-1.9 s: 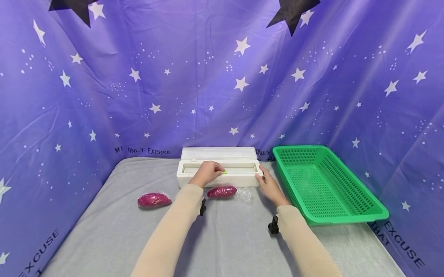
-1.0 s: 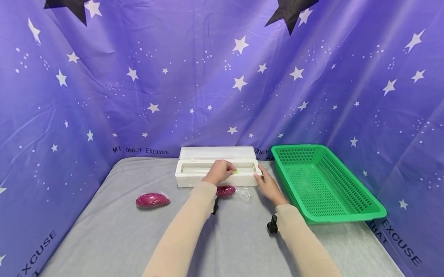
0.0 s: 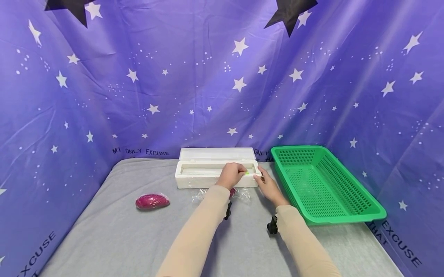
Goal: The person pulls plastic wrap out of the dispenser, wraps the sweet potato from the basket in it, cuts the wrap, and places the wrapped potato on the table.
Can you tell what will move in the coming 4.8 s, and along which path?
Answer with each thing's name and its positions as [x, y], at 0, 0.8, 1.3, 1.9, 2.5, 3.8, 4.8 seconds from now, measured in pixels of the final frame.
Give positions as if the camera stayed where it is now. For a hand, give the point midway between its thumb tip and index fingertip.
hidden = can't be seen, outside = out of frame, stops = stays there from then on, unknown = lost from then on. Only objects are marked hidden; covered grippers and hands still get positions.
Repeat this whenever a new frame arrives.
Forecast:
purple sweet potato in plastic wrap: [232, 192] [232, 192] [232, 192] [232, 192] [232, 192] [232, 192] [223, 193]
small green slide cutter: [247, 174] [252, 173] [252, 174] [254, 173] [258, 173] stops
left hand: [249, 173] [254, 172] [254, 173] [254, 174] [256, 175] [226, 182] [221, 197]
right hand: [261, 171] [261, 171] [261, 171] [261, 171] [261, 170] [243, 182] [232, 193]

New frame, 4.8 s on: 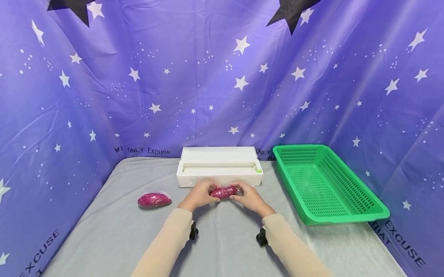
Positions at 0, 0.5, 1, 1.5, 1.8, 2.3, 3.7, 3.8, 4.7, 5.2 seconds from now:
purple sweet potato in plastic wrap: [224, 192] [224, 195] [224, 195] [226, 198] [227, 201] [226, 203] [226, 209] [226, 210] [225, 208] [224, 206]
left hand: [222, 196] [223, 198] [223, 200] [225, 203] [226, 205] [225, 207] [224, 210] [224, 211] [221, 204] [219, 204]
right hand: [234, 192] [234, 194] [234, 193] [236, 198] [237, 200] [237, 203] [239, 211] [238, 211] [238, 205] [238, 205]

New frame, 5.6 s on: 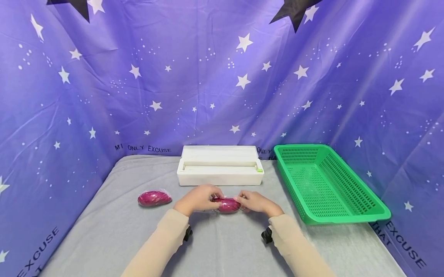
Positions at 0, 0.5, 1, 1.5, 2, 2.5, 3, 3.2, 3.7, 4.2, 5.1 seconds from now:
left hand: [225, 204] [225, 207] [224, 205] [224, 205] [223, 201] [221, 194] [222, 204] [224, 206] [225, 206] [227, 223] [234, 218]
right hand: [240, 202] [244, 202] [232, 205] [231, 207] [231, 202] [230, 198] [234, 203] [233, 203] [230, 205] [231, 205] [234, 207]

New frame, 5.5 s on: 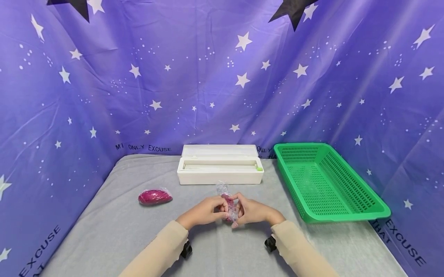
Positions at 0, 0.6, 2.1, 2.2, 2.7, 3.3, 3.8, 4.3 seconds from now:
left hand: [230, 216] [230, 212] [227, 202] [226, 201] [230, 200] [230, 202] stops
right hand: [234, 214] [231, 208] [232, 201] [232, 200] [230, 201] [230, 198] [230, 203] [231, 205]

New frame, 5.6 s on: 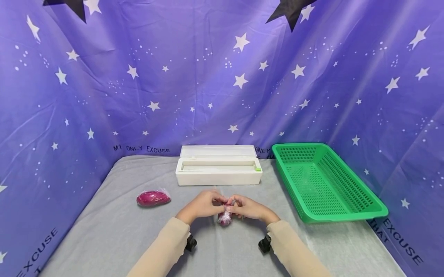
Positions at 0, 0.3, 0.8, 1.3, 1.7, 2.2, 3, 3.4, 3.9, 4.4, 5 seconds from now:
purple sweet potato in plastic wrap: [225, 212] [225, 211] [222, 210] [223, 209] [224, 207] [221, 203] [217, 196] [208, 198] [187, 199] [165, 204] [146, 208]
left hand: [231, 207] [230, 212] [223, 212] [220, 208] [219, 208] [219, 204] [215, 196] [205, 198] [183, 200] [160, 204] [137, 211]
right hand: [231, 209] [233, 202] [237, 205] [235, 208] [235, 211] [234, 204] [226, 200] [216, 201] [195, 203] [179, 208] [162, 213]

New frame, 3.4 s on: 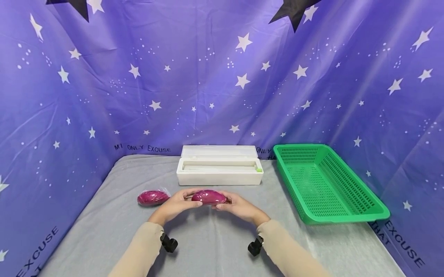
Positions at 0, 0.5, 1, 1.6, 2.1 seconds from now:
purple sweet potato in plastic wrap: [209, 198] [188, 199] [166, 203] [147, 208] [145, 211]
left hand: [206, 198] [184, 200] [161, 204] [138, 210] [135, 215]
right hand: [217, 201] [196, 203] [180, 208] [163, 213] [160, 215]

